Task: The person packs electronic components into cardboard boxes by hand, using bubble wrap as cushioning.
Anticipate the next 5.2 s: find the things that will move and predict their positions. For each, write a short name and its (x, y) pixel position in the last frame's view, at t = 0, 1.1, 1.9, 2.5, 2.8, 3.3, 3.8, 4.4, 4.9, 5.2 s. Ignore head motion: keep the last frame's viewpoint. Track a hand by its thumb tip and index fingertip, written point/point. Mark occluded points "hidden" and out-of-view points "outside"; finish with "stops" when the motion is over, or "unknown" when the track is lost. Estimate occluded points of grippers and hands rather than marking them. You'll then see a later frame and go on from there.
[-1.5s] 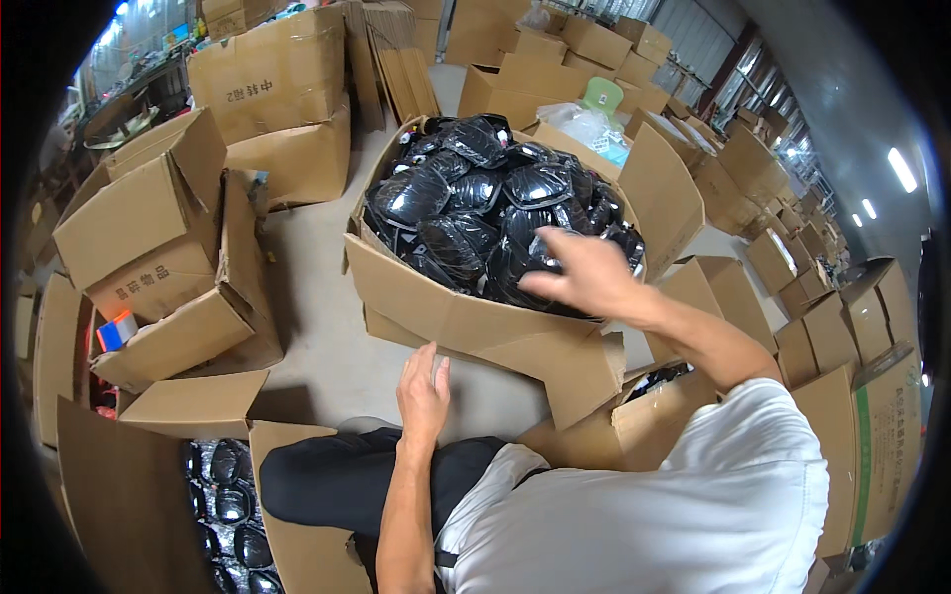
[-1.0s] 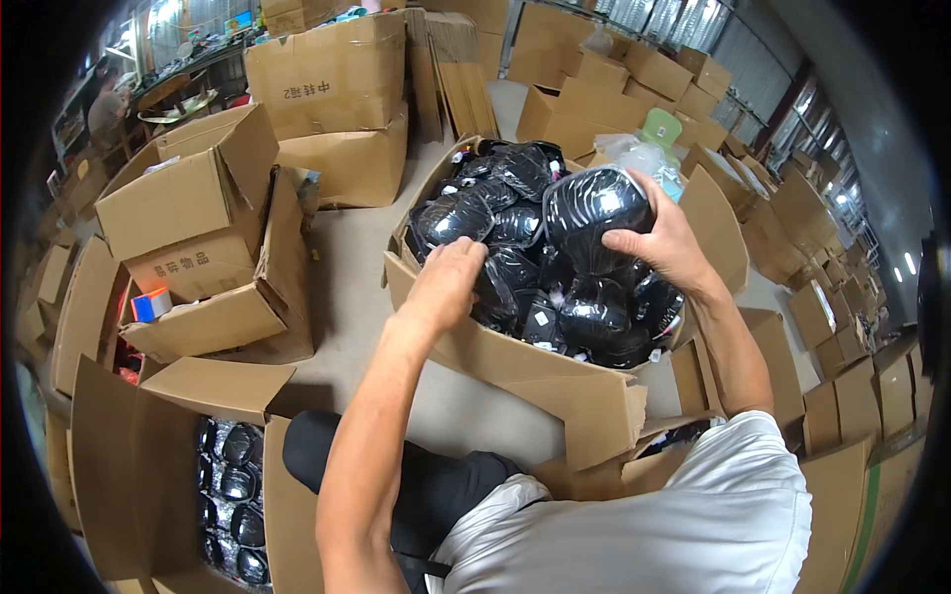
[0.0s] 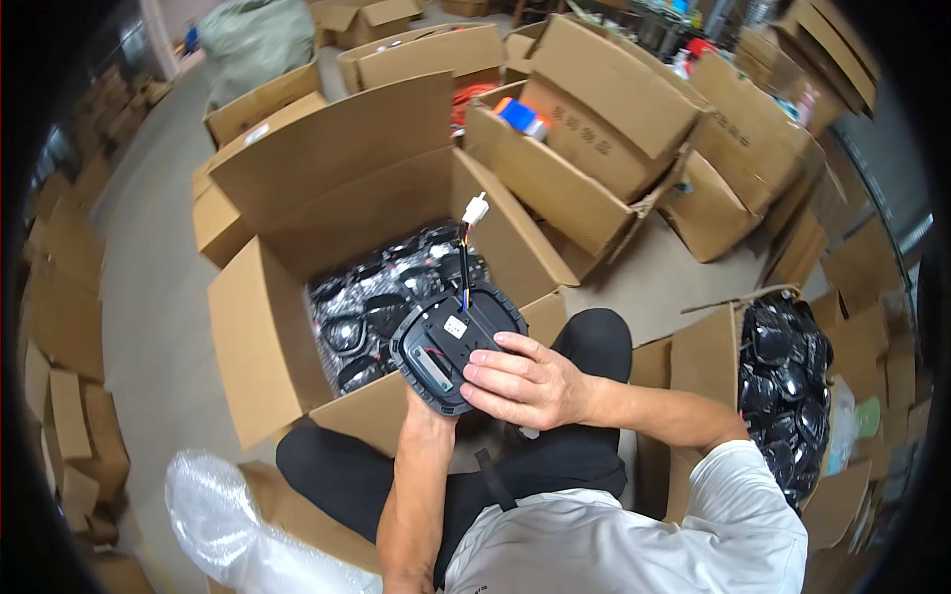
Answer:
black plastic-wrapped electronic unit: (458, 345) (430, 370) (427, 368) (393, 321) (377, 204) (490, 328) (480, 313) stops
black plastic-wrapped electronic unit: (431, 371) (413, 394) hidden hidden (290, 264) (277, 308) (345, 293) (493, 478) (509, 468) (509, 468)
left hand: (422, 331)/(449, 315) (399, 357)/(418, 343) (356, 335)/(371, 325) (346, 275)/(363, 269) (239, 241)/(257, 240) (236, 289)/(247, 295) (287, 279)/(314, 274) (241, 510)/(230, 513) (191, 533)/(201, 536) (331, 488)/(326, 486)
right hand: (495, 395)/(472, 387) (455, 417)/(438, 410) (423, 432)/(408, 413) (415, 357)/(388, 319) (407, 228)/(401, 197) (512, 339)/(512, 318) (371, 268)/(370, 276) (499, 469)/(461, 427) (425, 439)/(398, 411) (294, 386)/(286, 364)

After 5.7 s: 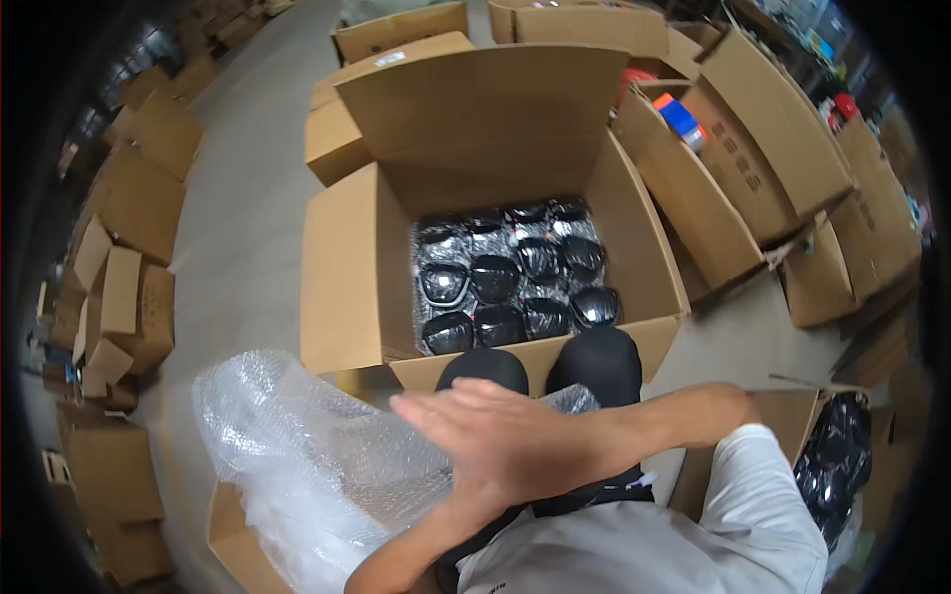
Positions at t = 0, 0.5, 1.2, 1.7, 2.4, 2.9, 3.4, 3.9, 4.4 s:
black plastic-wrapped electronic unit: (567, 477) (567, 477) (567, 477) (567, 477) (514, 299) (436, 236) (485, 226) hidden hidden
clear bubble wrap sheet: (364, 443) (480, 240) (500, 264) (506, 272) stops
left hand: (457, 421)/(474, 405) (459, 267)/(444, 222) (460, 368)/(457, 340) (552, 461)/(560, 415) (502, 278)/(479, 229) (537, 301)/(536, 270) (590, 297)/(595, 260) (595, 297)/(577, 277) (803, 456)/(845, 432)
right hand: (451, 468)/(408, 393) (592, 189)/(594, 193) (565, 270)/(560, 243) (582, 286)/(583, 259) (523, 291)/(519, 284) (438, 231)/(440, 232) (495, 248)/(498, 245) (878, 445)/(884, 452) (828, 471)/(858, 446)

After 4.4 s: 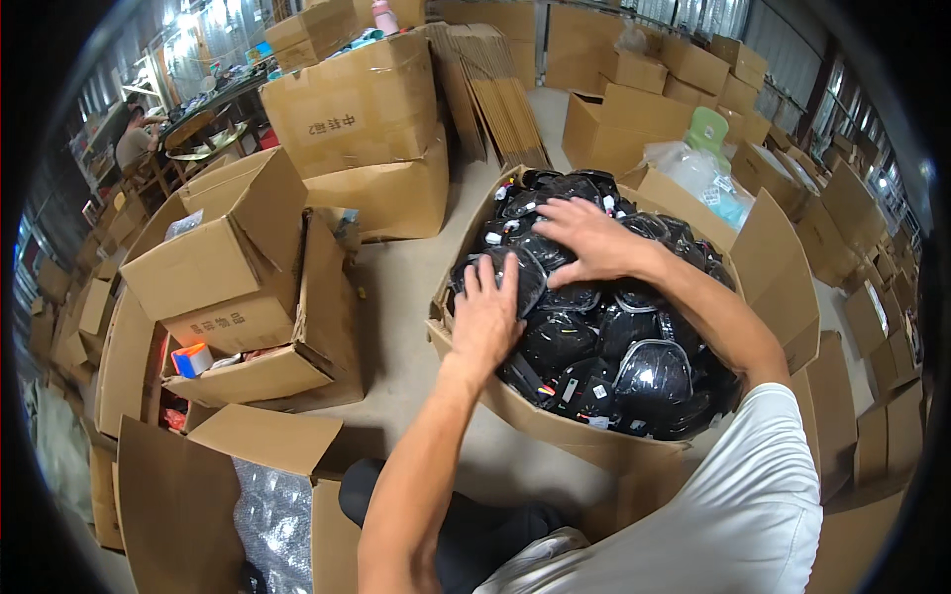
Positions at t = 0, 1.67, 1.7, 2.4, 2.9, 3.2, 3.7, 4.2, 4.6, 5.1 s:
black plastic-wrapped electronic unit: (550, 245) (292, 551) (290, 556) (243, 545) stops
black plastic-wrapped electronic unit: (502, 279) (243, 513) (239, 519) outside outside (236, 563) (261, 472) (250, 509) stops
black plastic-wrapped electronic unit: hidden hidden hidden hidden hidden hidden hidden hidden (450, 258) (285, 468)
left hand: (519, 326)/(507, 257) (238, 536)/(247, 502) (236, 540)/(243, 506) outside outside (232, 577)/(242, 576) (237, 565)/(231, 561) (258, 576)/(257, 571) (288, 501)/(294, 491) (255, 469)/(271, 438)
right hand: (555, 281)/(541, 222) (330, 591)/(229, 531) (332, 593)/(231, 540) (235, 537)/(234, 534) (232, 558)/(224, 540) (256, 565)/(238, 546) (264, 465)/(269, 455) (376, 279)/(376, 246) (488, 254)/(491, 215) (521, 338)/(494, 311)

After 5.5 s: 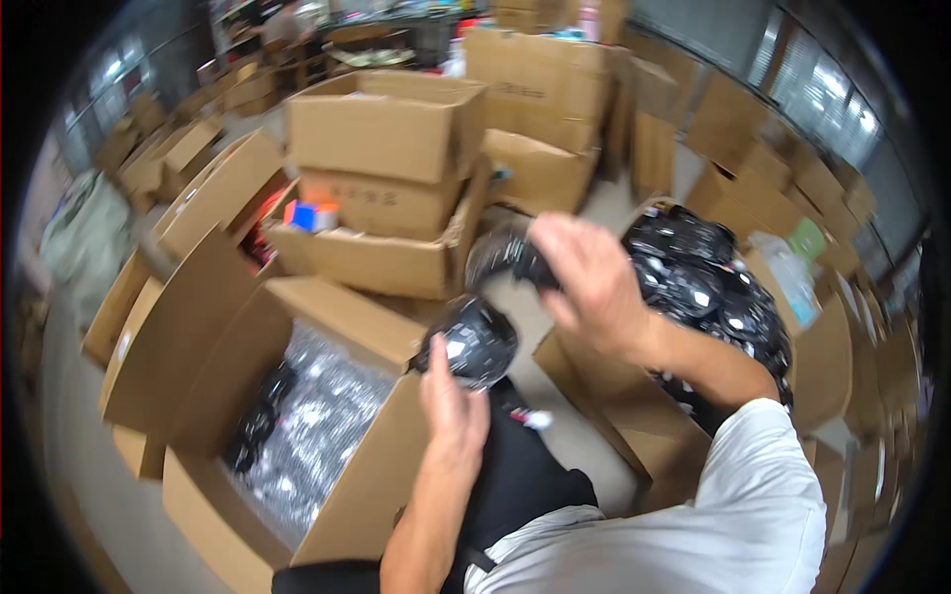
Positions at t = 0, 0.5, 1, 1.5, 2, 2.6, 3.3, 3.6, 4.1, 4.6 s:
black plastic-wrapped electronic unit: (473, 342) (197, 406) (200, 465) (276, 420) (275, 479) (276, 473) stops
black plastic-wrapped electronic unit: (513, 257) (236, 379) (307, 348) (309, 338) stops
black plastic-wrapped electronic unit: hidden hidden hidden hidden hidden hidden (528, 342) (359, 402) (198, 430) (207, 456)
black plastic-wrapped electronic unit: hidden hidden hidden hidden hidden hidden (711, 291) (705, 298) (690, 184) (687, 230)
left hand: (437, 337)/(452, 324) (201, 406)/(206, 399) (193, 461)/(199, 454) (264, 436)/(260, 447) (285, 450)/(251, 439) (268, 431)/(240, 420) (479, 290)/(502, 282) (312, 372)/(333, 364) (167, 442)/(169, 422) (199, 481)/(179, 458)
right hand: (551, 287)/(541, 233) (259, 397)/(256, 352) (318, 349)/(318, 328) (265, 408)/(273, 402) (293, 474)/(277, 454) (657, 211)/(674, 199) (671, 262)/(659, 233) (683, 273)/(698, 274) (695, 137)/(704, 150) (656, 190)/(682, 192)

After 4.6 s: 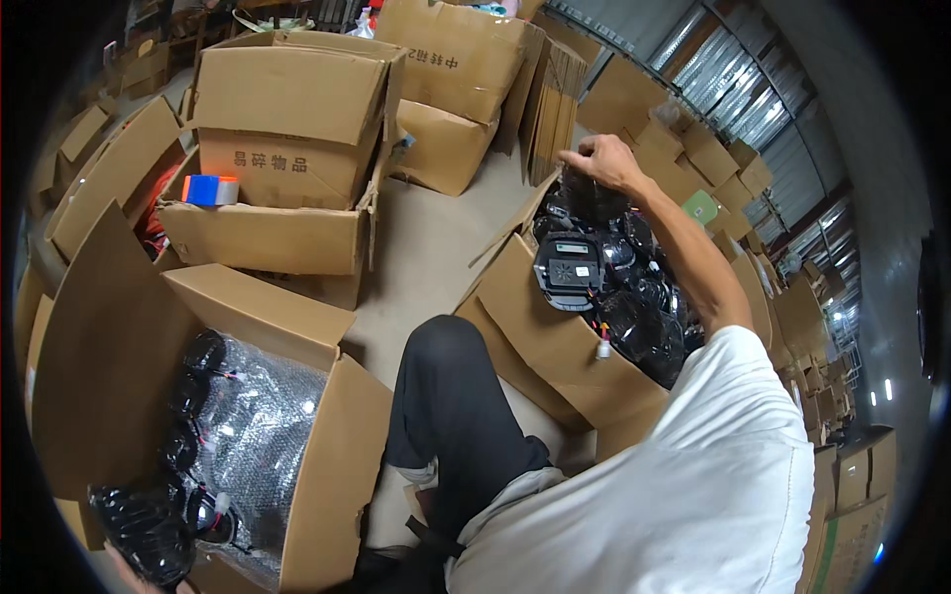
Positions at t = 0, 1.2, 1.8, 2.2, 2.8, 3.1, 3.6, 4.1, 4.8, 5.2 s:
black plastic-wrapped electronic unit: (144, 530) (148, 559) (230, 398) (227, 426) stops
black plastic-wrapped electronic unit: (591, 193) (212, 466) stops
black plastic-wrapped electronic unit: (569, 270) (569, 270) (569, 270) (569, 270) (547, 205) (239, 357) (252, 369) (250, 375) (248, 384) (248, 384)
black plastic-wrapped electronic unit: hidden hidden hidden hidden hidden hidden hidden hidden (603, 339) (617, 297)
black plastic-wrapped electronic unit: hidden hidden hidden hidden hidden hidden hidden hidden (560, 289) (598, 246)
right hand: (562, 157)/(584, 159) (179, 453)/(199, 423) (218, 385)/(222, 374) (316, 466)/(300, 429) (551, 225)/(556, 182) (241, 359)/(251, 336) (251, 365)/(256, 372) (286, 367)/(284, 355) (558, 304)/(559, 268) (600, 245)/(597, 229)

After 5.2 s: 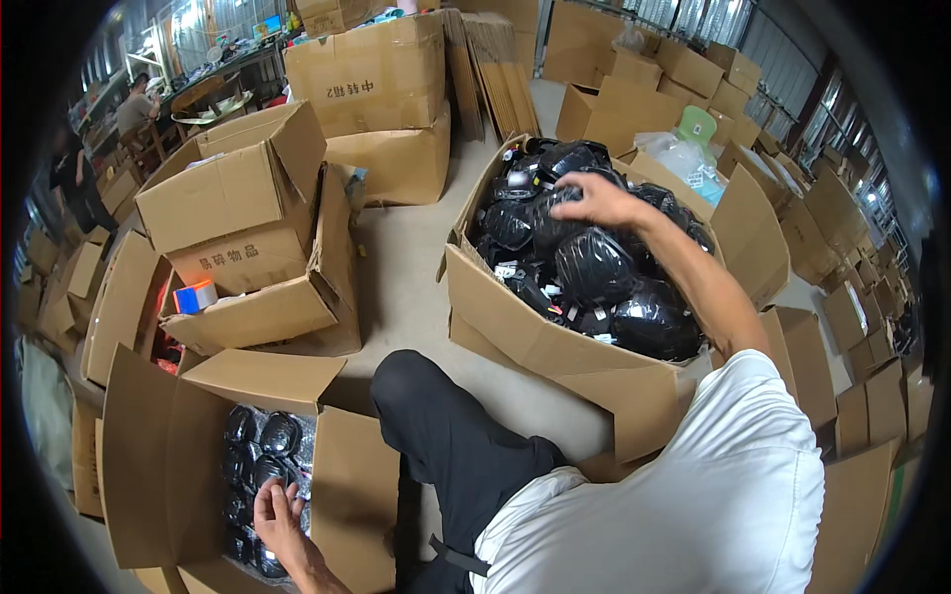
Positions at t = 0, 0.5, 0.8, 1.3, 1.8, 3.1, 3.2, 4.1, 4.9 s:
black plastic-wrapped electronic unit: (596, 267) (563, 234) (442, 435) (411, 508) (449, 472) (324, 573) (314, 587) stops
black plastic-wrapped electronic unit: (557, 217) (515, 149) (350, 401) (348, 473) (331, 486) outside outside (254, 503) (333, 531)
black plastic-wrapped electronic unit: hidden (473, 190) (419, 289) (352, 431) (349, 470) outside outside outside outside
left hand: (274, 484)/(277, 478) (433, 379)/(430, 351) (330, 485)/(311, 413) (339, 498)/(328, 483) (324, 514)/(318, 497) outside outside outside outside
right hand: (555, 216)/(554, 198) (535, 108)/(512, 109) (345, 400)/(323, 363) (339, 488)/(309, 442) (500, 488)/(443, 483) (328, 559)/(337, 544) (287, 553)/(297, 541) (259, 515)/(249, 492) (321, 525)/(330, 505)

